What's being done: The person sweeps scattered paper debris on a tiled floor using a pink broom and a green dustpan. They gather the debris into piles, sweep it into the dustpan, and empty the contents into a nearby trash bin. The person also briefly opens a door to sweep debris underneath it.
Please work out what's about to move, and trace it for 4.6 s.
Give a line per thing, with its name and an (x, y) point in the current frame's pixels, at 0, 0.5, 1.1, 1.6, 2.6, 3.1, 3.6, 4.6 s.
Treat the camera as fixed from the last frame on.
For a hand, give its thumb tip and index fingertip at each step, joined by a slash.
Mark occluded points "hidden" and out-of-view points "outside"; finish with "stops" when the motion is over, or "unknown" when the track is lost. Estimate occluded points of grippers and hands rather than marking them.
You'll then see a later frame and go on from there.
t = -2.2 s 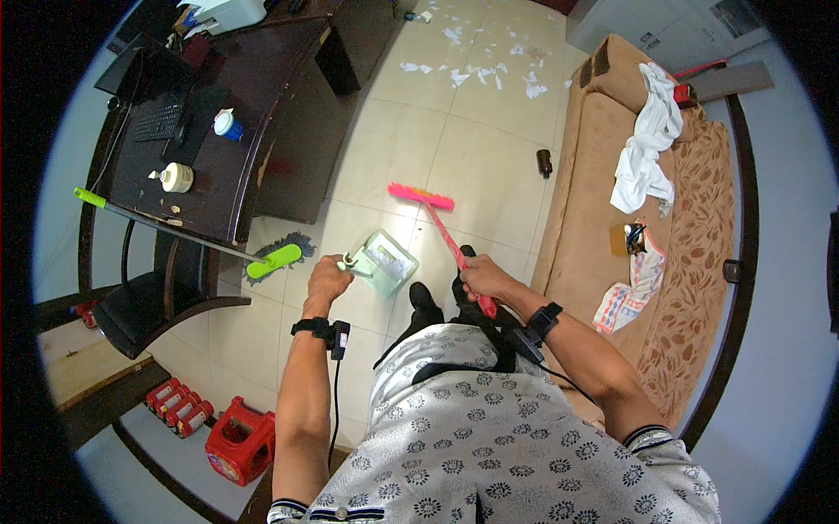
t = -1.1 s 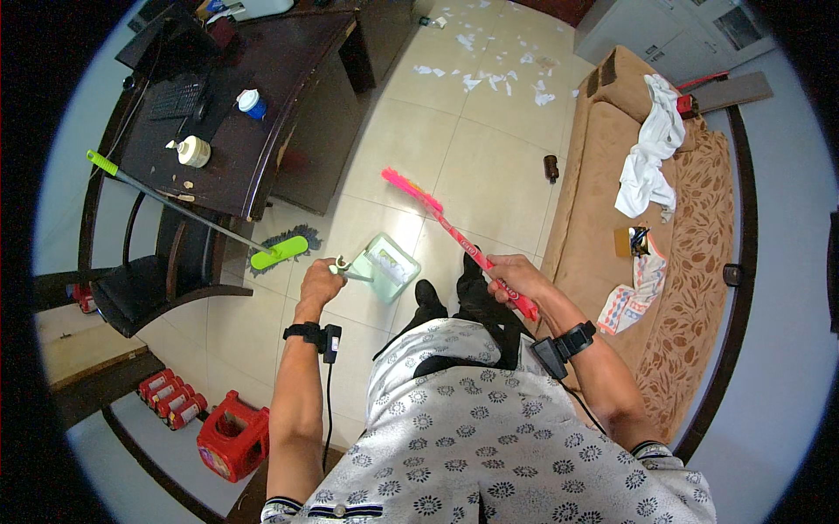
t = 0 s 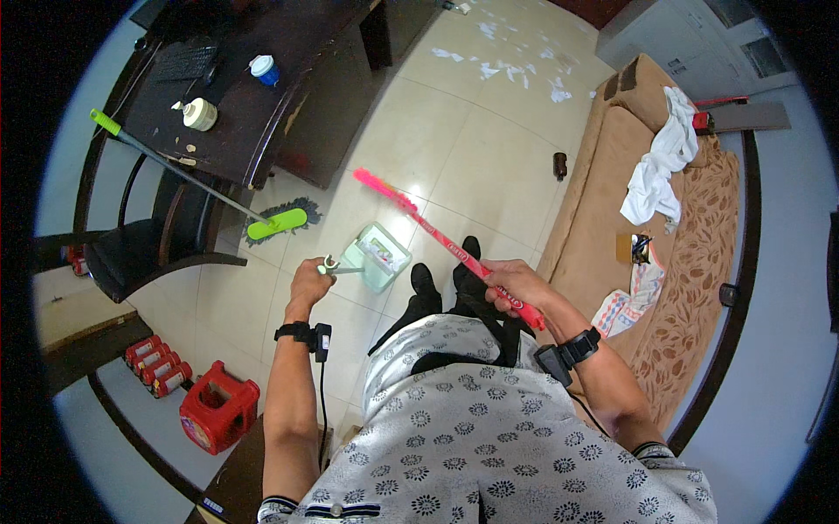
pink broom: (426, 225) (465, 205) (463, 206) (416, 249) (292, 376) (239, 362) (249, 378) (246, 413)
green long-handled dustpan: (375, 258) (380, 265) (369, 305) (351, 349) (352, 387) (327, 414) (330, 503) (321, 523)
left hand: (331, 279)/(332, 265) (329, 326)/(325, 320) (348, 398)/(356, 406) (367, 408)/(373, 408) (380, 377)/(365, 373) (360, 439)/(361, 438) outside outside
right hand: (487, 279)/(475, 266) (515, 246)/(514, 248) (500, 218)/(485, 216) (459, 244)/(452, 251) (268, 335)/(283, 338) (211, 334)/(224, 332) (224, 363)/(235, 361) (230, 405)/(241, 402)

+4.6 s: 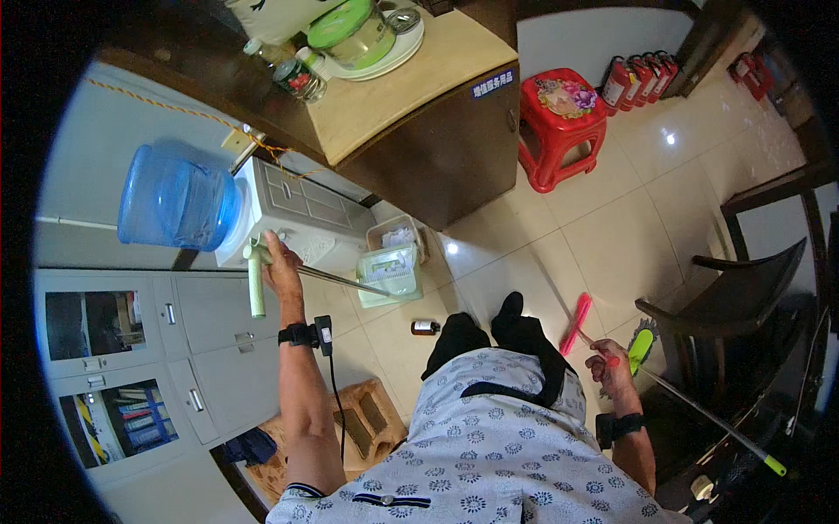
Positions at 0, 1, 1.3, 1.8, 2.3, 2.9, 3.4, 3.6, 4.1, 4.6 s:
pink broom: (582, 333) (587, 315) (578, 308) (575, 302) (579, 303) (583, 305) stops
green long-handled dustpan: (387, 278) (390, 244) (372, 235) (374, 230) (379, 237) (376, 243) (374, 249) stops
left hand: (268, 233)/(282, 249) (336, 168)/(331, 192) (337, 180)/(336, 190) (342, 180)/(341, 190) (349, 191)/(349, 196) (352, 191)/(346, 198) (352, 191)/(349, 199) (347, 186)/(344, 194) (340, 165)/(340, 168) (338, 162)/(336, 168)
right hand: (605, 342)/(594, 347) (609, 338)/(597, 341) (595, 326)/(582, 331) (586, 319)/(572, 324) (586, 321)/(572, 325) (591, 321)/(577, 327) stops

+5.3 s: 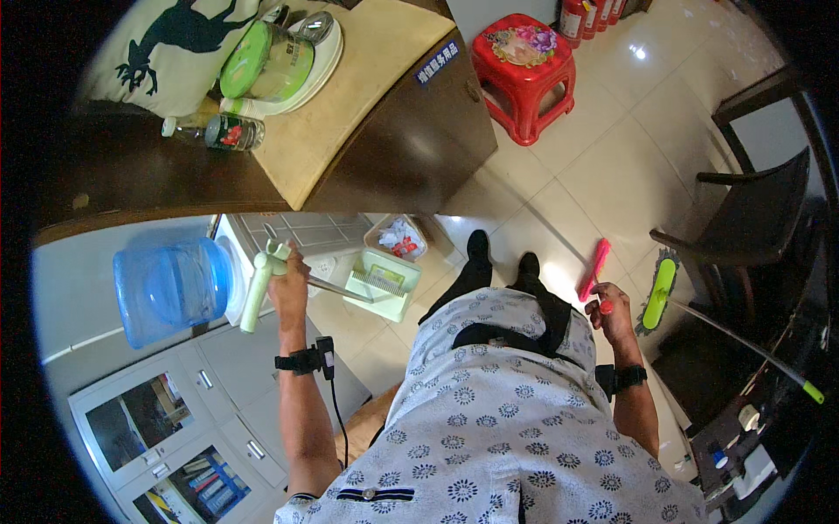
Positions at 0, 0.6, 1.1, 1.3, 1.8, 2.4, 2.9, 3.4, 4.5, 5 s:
pink broom: (596, 278) (596, 277) (613, 300) (601, 317) (578, 369) (570, 445) (537, 487) (514, 490) (545, 516) outside
green long-handled dustpan: (379, 286) (422, 260) (489, 247) (511, 247) (537, 272) (528, 320) (585, 451) (600, 491) (632, 498) (636, 506)
left hand: (292, 244)/(300, 258) (285, 283)/(289, 298) (373, 233)/(370, 245) (416, 236)/(411, 244) (478, 249)/(465, 249) (524, 277)/(508, 255) (579, 411)/(582, 399) (625, 477)/(634, 472) (666, 502)/(664, 502) (683, 504)/(678, 503)
right hand: (607, 282)/(592, 291) (613, 280)/(597, 290) (622, 326)/(611, 324) (593, 362)/(588, 350) (535, 418)/(541, 409) (530, 442)/(535, 439) (514, 481)/(517, 478) (497, 480)/(500, 477) (522, 520)/(522, 519) outside

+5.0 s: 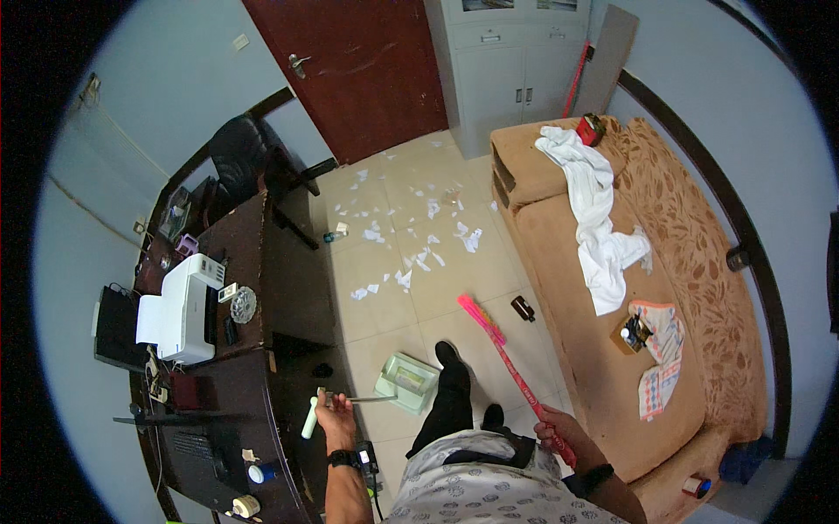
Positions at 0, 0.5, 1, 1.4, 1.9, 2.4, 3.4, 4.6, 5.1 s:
pink broom: (506, 359) (462, 291) (427, 237) (368, 218) (381, 221) (401, 188) (317, 172) (304, 179) (339, 166)
green long-handled dustpan: (406, 384) (391, 329) (371, 297) (370, 278) (361, 239) (361, 239) hidden hidden hidden
white paper scraps: (409, 238) (409, 238) (409, 238) (409, 238) (409, 238) (400, 202) (336, 145) (336, 145) (355, 162)
left hand: (320, 391)/(329, 396) (321, 349)/(329, 354) (323, 348)/(332, 352) (342, 366)/(357, 373) (388, 320)/(398, 326) (344, 237)/(349, 247) (343, 182)/(348, 192) (305, 193)/(311, 201) (315, 172)/(321, 181)
right hand: (545, 411)/(536, 408) (513, 325)/(508, 333) (468, 263)/(464, 259) (409, 223)/(400, 225) (429, 208)/(421, 213) (470, 174)/(458, 172) (342, 167)/(341, 170) (324, 180)/(321, 182) (370, 156)/(370, 158)

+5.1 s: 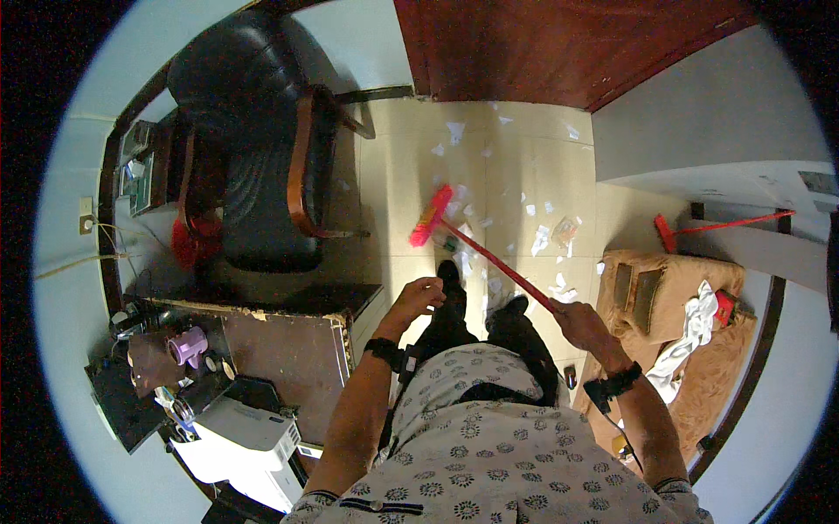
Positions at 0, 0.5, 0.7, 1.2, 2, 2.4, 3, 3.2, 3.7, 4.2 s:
pink broom: (480, 250) (382, 207) (363, 198) (404, 207) (484, 193) (491, 182) (534, 239) (533, 192) (523, 140) (543, 170)
white paper scraps: (505, 236) (494, 227) (494, 227) (494, 227) (505, 247) (509, 243) (514, 248) (521, 237) stops
left hand: (442, 284)/(443, 284) (432, 300)/(433, 297) (415, 311)/(421, 310) (432, 293)/(435, 297) (450, 282)/(452, 284) (432, 293)/(433, 289) (440, 274)/(442, 277) (429, 278)/(432, 280) (400, 317)/(404, 314) (432, 309)/(431, 308)
right hand: (560, 319)/(553, 303) (438, 250)/(430, 242) (404, 218)/(397, 214) (487, 238)/(483, 234) (560, 246)/(555, 239) (531, 228)/(528, 219) (598, 318)/(595, 308) (587, 261)/(582, 258) (554, 175)/(551, 180) (583, 228)/(582, 223)

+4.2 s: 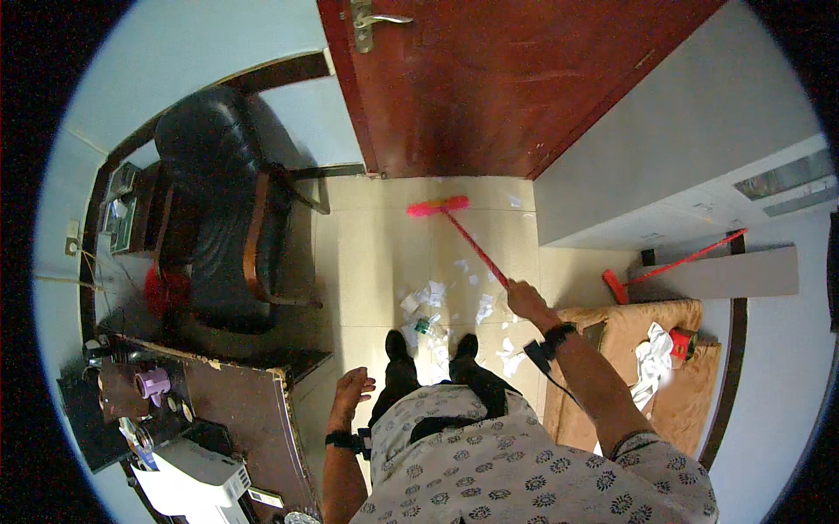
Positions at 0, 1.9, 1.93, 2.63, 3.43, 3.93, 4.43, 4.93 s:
pink broom: (469, 240) (488, 206) (488, 203) (475, 196) (458, 212) (459, 210) (451, 205) (413, 168)
dark red wooden door: (492, 81) (492, 81) (492, 81) (458, 45) (551, 48) (627, 120) (641, 131) (636, 153)
left hand: (364, 370)/(366, 371) (417, 32)/(425, 17) (417, 31)/(424, 16) (429, 24)/(426, 18) (463, 74)/(476, 53) (524, 141)/(534, 128) (535, 158)/(545, 147) (558, 186)/(570, 172)
right hand: (510, 291)/(510, 286) (483, 282)/(494, 277) (481, 279)/(492, 275) (454, 269)/(463, 256) (455, 274)/(464, 271) (458, 287)/(467, 283) (464, 309)/(470, 302) (457, 271)/(459, 270)

